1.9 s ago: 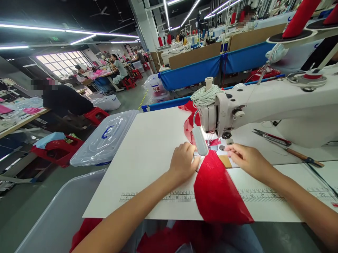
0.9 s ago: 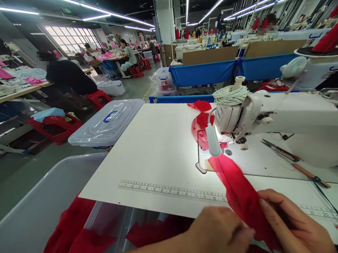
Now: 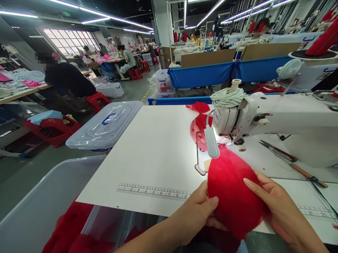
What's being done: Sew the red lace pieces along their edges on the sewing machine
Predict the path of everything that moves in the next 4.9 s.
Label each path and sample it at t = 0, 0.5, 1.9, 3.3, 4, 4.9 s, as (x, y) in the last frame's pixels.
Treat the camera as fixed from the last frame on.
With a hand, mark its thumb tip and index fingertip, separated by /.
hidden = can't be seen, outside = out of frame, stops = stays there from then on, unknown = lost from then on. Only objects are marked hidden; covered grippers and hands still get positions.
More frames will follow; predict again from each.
red lace fabric piece: (233, 191) (231, 191) (225, 201) (230, 197) (223, 191) (229, 191)
left hand: (228, 193)/(228, 190) (208, 188)/(209, 182) (231, 176)/(221, 183) (217, 180)/(214, 170) (197, 161)/(200, 162) (225, 174)/(215, 162)
right hand: (242, 176)/(233, 169) (245, 179)/(242, 182) (227, 185)/(229, 182) (242, 174)/(232, 165) (229, 170)/(215, 163) (233, 167)/(218, 161)

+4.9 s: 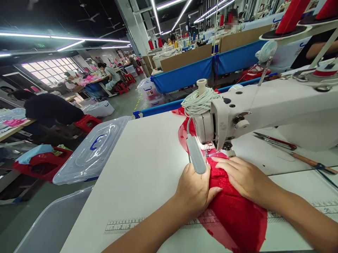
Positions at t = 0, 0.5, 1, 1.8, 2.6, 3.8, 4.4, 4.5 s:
red lace fabric piece: (233, 204) (233, 203) (232, 204) (233, 203) (234, 201) (231, 198) stops
left hand: (223, 186)/(211, 171) (225, 185)/(210, 170) (224, 186)/(210, 169) (226, 200)/(213, 172) (227, 203)/(214, 170) (217, 189)/(211, 169) (223, 206)/(212, 170) (223, 205)/(212, 169)
right hand: (231, 173)/(214, 170) (231, 172)/(214, 168) (231, 171)/(213, 166) (224, 172)/(213, 165) (235, 174)/(220, 173) (235, 179)/(231, 190) (235, 175)/(221, 173) (236, 174)/(221, 173)

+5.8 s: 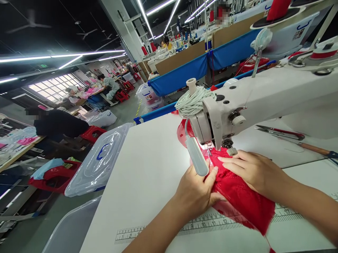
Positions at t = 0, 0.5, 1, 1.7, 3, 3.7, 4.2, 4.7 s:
red lace fabric piece: (237, 191) (236, 187) (235, 185) (230, 182) (232, 184) (230, 181) (229, 182) (225, 178)
left hand: (231, 203)/(217, 167) (226, 192)/(214, 162) (226, 189)/(215, 169) (223, 182)/(215, 163) (230, 198)/(215, 164) (227, 195)/(214, 163) (228, 201)/(214, 165) (214, 184)/(213, 184)
right hand: (238, 166)/(226, 170) (236, 162)/(221, 164) (241, 164)/(220, 168) (233, 163)/(225, 168) (241, 162)/(224, 167) (240, 159)/(220, 161) (251, 200)/(224, 174) (248, 174)/(235, 179)

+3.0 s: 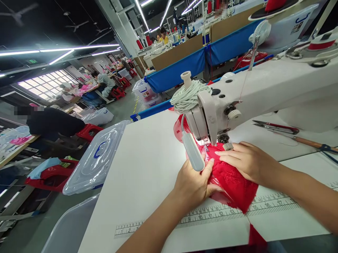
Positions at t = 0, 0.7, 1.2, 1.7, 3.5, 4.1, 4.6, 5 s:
red lace fabric piece: (228, 179) (226, 176) (225, 176) (222, 173) (221, 164) (223, 169) stops
left hand: (226, 192)/(212, 160) (223, 190)/(210, 158) (224, 194)/(211, 161) (211, 179)/(210, 179) (209, 166)/(208, 172) (229, 199)/(217, 169) (233, 206)/(216, 169) (231, 205)/(216, 167)
right hand: (237, 157)/(221, 162) (236, 154)/(216, 157) (246, 193)/(220, 169) (243, 169)/(231, 173) (235, 159)/(234, 165) (237, 164)/(236, 174) (244, 162)/(233, 169) unknown

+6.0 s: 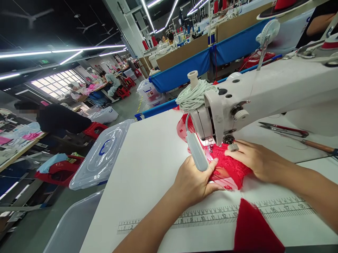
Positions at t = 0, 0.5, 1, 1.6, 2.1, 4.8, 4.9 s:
red lace fabric piece: (224, 164) (225, 165) (223, 164) (224, 163) (221, 157) stops
left hand: (228, 194)/(216, 161) (231, 196)/(215, 162) (230, 193)/(215, 161) (211, 173)/(214, 169) (213, 168)/(216, 166) (223, 166)/(205, 163) (224, 167)/(205, 164)
right hand: (237, 156)/(231, 165) (235, 156)/(239, 166) (236, 155)/(240, 166) (234, 159)/(229, 164) (236, 161)/(237, 166) (233, 152)/(231, 154) (233, 152)/(232, 155)

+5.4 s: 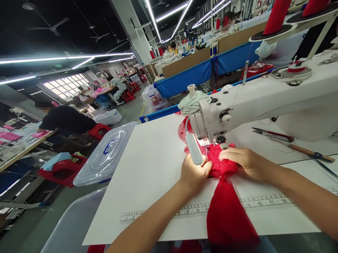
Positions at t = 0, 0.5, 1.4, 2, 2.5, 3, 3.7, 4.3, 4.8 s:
red lace fabric piece: (217, 160) (217, 163) (218, 163) (218, 161) (218, 161) (218, 160) (217, 159) (217, 159) (213, 153)
left hand: (205, 163)/(208, 171) (228, 193)/(213, 164) (228, 198)/(213, 163) (229, 195)/(212, 161) (227, 193)/(211, 159) (230, 199)/(211, 161) (225, 194)/(210, 160) (207, 168)/(209, 176) (203, 156)/(209, 159)

